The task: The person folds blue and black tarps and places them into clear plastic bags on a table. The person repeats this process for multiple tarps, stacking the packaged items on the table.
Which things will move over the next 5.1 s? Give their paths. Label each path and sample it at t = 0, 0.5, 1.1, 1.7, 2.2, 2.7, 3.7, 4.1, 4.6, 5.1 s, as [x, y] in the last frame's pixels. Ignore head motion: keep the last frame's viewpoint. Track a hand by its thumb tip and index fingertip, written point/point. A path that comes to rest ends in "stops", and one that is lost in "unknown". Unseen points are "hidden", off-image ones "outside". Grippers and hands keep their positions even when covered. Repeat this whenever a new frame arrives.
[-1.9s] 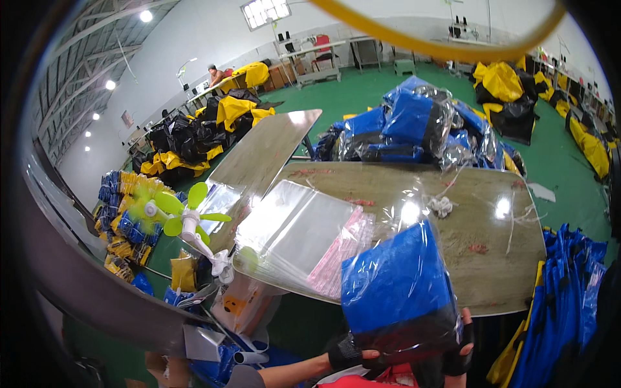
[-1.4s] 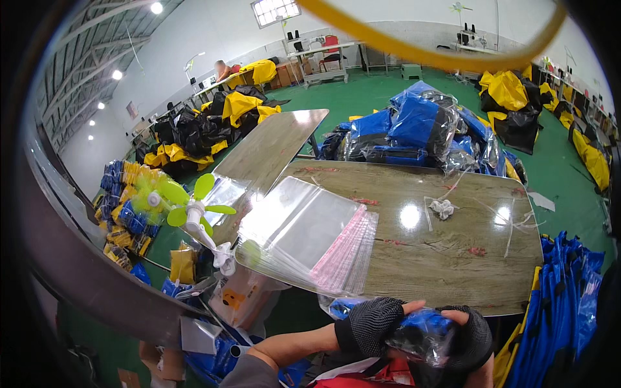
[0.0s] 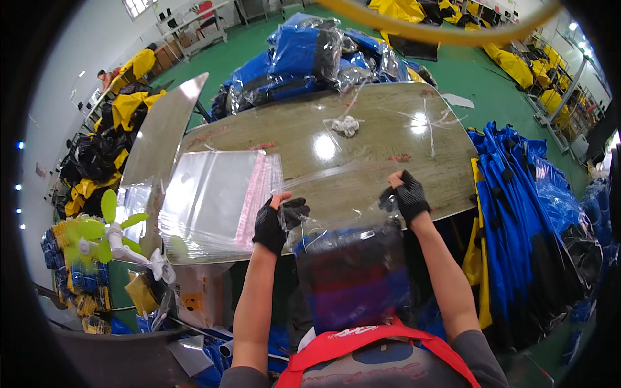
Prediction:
folded blue and black tarp in clear bag: [353, 275] [353, 266] [353, 266] [352, 264] [354, 262] [355, 262] [366, 279] [360, 266] [314, 50] [314, 50]
blue and black tarp: [558, 218] [558, 218] [558, 218] [558, 218] [558, 218] [558, 218] [558, 218] [572, 219] [582, 207] [536, 221]
left hand: [273, 194]/[289, 192] [300, 189]/[296, 189] [284, 193]/[290, 190] [292, 191]/[295, 188] [290, 185]/[296, 186] [279, 186]/[285, 187] [344, 226]/[348, 208] [319, 239]/[323, 223] [393, 185]/[390, 158] [447, 215]/[451, 201]
right hand: [391, 177]/[389, 182] [311, 180]/[310, 177] [361, 114]/[363, 114] [300, 188]/[300, 181] [303, 186]/[303, 181] [472, 98]/[474, 91] [363, 249]/[355, 228] [528, 173]/[537, 168] [565, 147]/[562, 154] [515, 264]/[527, 248]

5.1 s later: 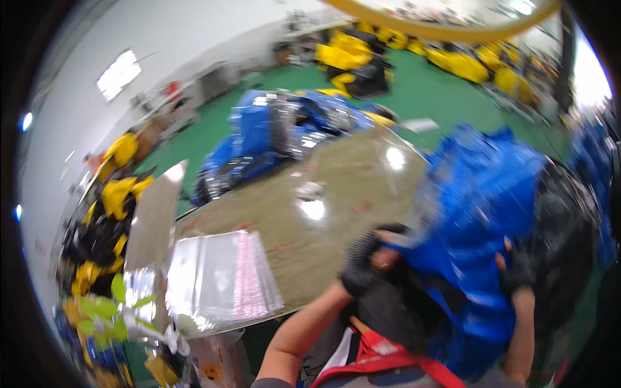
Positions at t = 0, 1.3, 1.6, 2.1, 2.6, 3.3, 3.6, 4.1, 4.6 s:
blue and black tarp: [495, 218] [306, 237] [316, 272] [295, 281] [284, 292] [319, 273] [314, 250] [299, 240] [300, 211]
left hand: [393, 252]/[397, 237] [195, 369]/[202, 359] [239, 377]/[233, 372] outside outside/[225, 380] [231, 368]/[222, 364] [324, 300]/[326, 279] [213, 237]/[201, 236] [214, 240]/[218, 242]
right hand: [499, 261]/[508, 240] [456, 195]/[458, 195] [426, 191]/[435, 183] [441, 211]/[450, 213] [443, 206]/[447, 209] [395, 255]/[396, 241] [394, 173]/[409, 155] [399, 196]/[413, 183] [407, 163]/[407, 157]

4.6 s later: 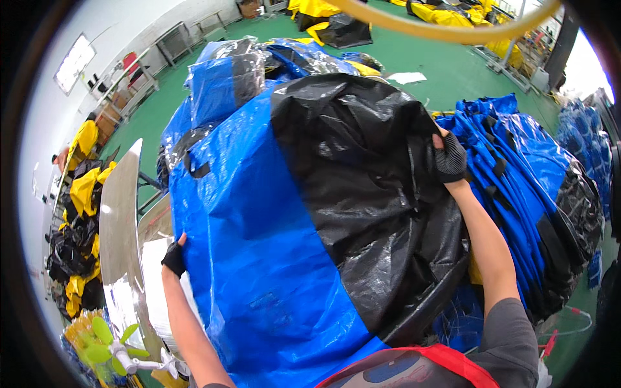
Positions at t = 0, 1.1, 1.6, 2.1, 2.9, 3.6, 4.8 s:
blue and black tarp: [306, 228] [292, 261] [329, 288] [329, 289] [341, 279] [314, 289] [340, 282]
left hand: [185, 236]/[190, 234] [353, 275]/[342, 242] [214, 334]/[196, 323] [276, 311]/[252, 283] [380, 302]/[387, 267] [204, 353]/[205, 344] [372, 281]/[354, 254]
right hand: [435, 134]/[434, 125] [247, 129]/[237, 108] [403, 289]/[385, 285] [403, 257]/[384, 222] [383, 242]/[382, 231] [368, 220]/[376, 216] [417, 225]/[421, 212]

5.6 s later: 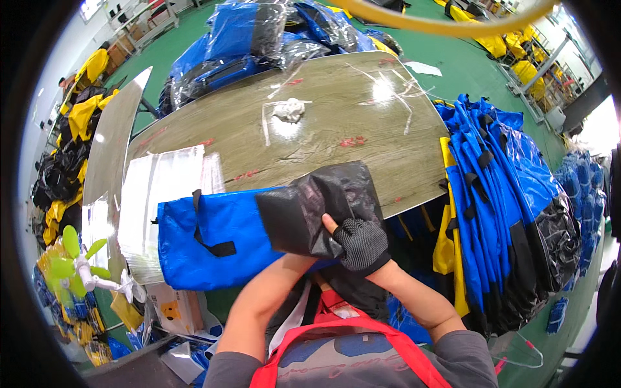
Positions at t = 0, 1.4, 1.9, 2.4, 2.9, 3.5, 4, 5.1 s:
blue and black tarp: [272, 228] [305, 218] [318, 220] [319, 250] [353, 201] [364, 209] [360, 216] [348, 251]
clear plastic bag: hidden hidden hidden hidden hidden [165, 211] [265, 198] [278, 199]
clear plastic bag: hidden hidden hidden hidden hidden hidden [218, 170] [221, 183]
left hand: [336, 210]/[342, 187] [339, 210]/[309, 178] [331, 208]/[343, 193] [337, 203]/[342, 182] [315, 196]/[300, 195] [190, 206]/[184, 189] [279, 228]/[279, 207] [272, 227]/[273, 206]
right hand: [339, 239]/[326, 214] [292, 266]/[287, 259] [349, 222]/[350, 196] [369, 247]/[366, 237] [376, 232]/[378, 210] [397, 230]/[388, 215] [406, 244]/[397, 220] [393, 261]/[388, 237]

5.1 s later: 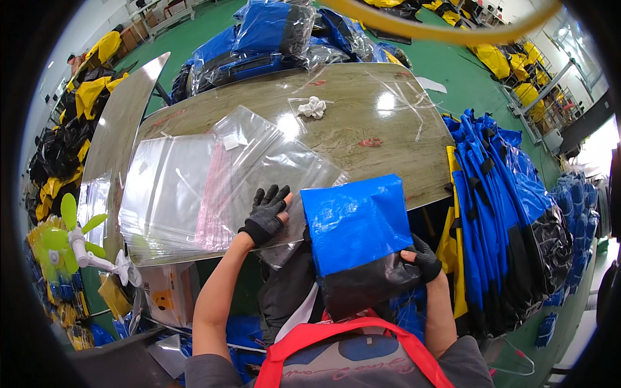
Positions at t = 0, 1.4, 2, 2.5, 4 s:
blue and black tarp: [361, 242] [296, 271] [293, 270] [310, 272] [330, 268]
clear plastic bag: [296, 189] [283, 192] [286, 197] [317, 238] [329, 232]
clear plastic bag: [254, 160] [264, 183] stops
left hand: [288, 215]/[290, 195] [270, 257]/[266, 235] [255, 259]/[247, 243] [287, 309]/[275, 278] [278, 280]/[277, 286]
right hand: [404, 253]/[399, 232] [331, 212]/[335, 216] [326, 229]/[332, 219] [343, 294]/[343, 261] [364, 281]/[366, 264]

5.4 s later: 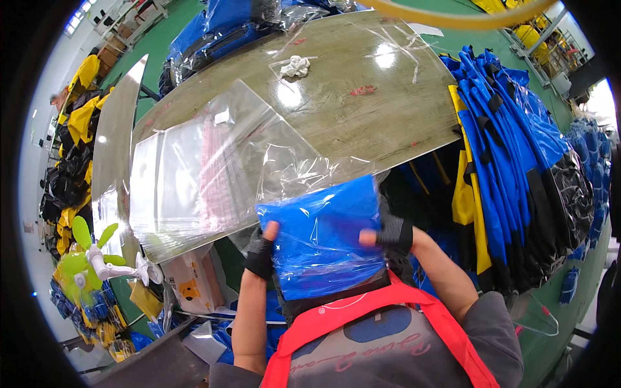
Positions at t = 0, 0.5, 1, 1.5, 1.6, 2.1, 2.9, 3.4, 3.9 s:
blue and black tarp: [325, 242] [320, 232] [320, 154] [372, 94] [361, 87] [357, 64] [342, 124] [360, 265] [314, 227]
clear plastic bag: [320, 221] [315, 217] [299, 145] [356, 69] [350, 63] [340, 41] [333, 119] [344, 263] [306, 200]
left hand: [275, 227]/[286, 219] [308, 293]/[299, 262] [328, 220]/[312, 194] [364, 188]/[349, 156] [367, 183]/[343, 154] [366, 167]/[351, 139] [281, 170]/[235, 86] [112, 254]/[144, 213] [220, 156]/[238, 147]
right hand: [360, 231]/[350, 212] [374, 272]/[376, 233] [368, 200]/[373, 153] [453, 142]/[436, 124] [442, 144]/[416, 125] [403, 139]/[373, 123] [433, 78]/[407, 79] [512, 91]/[489, 97] [258, 135]/[258, 130]

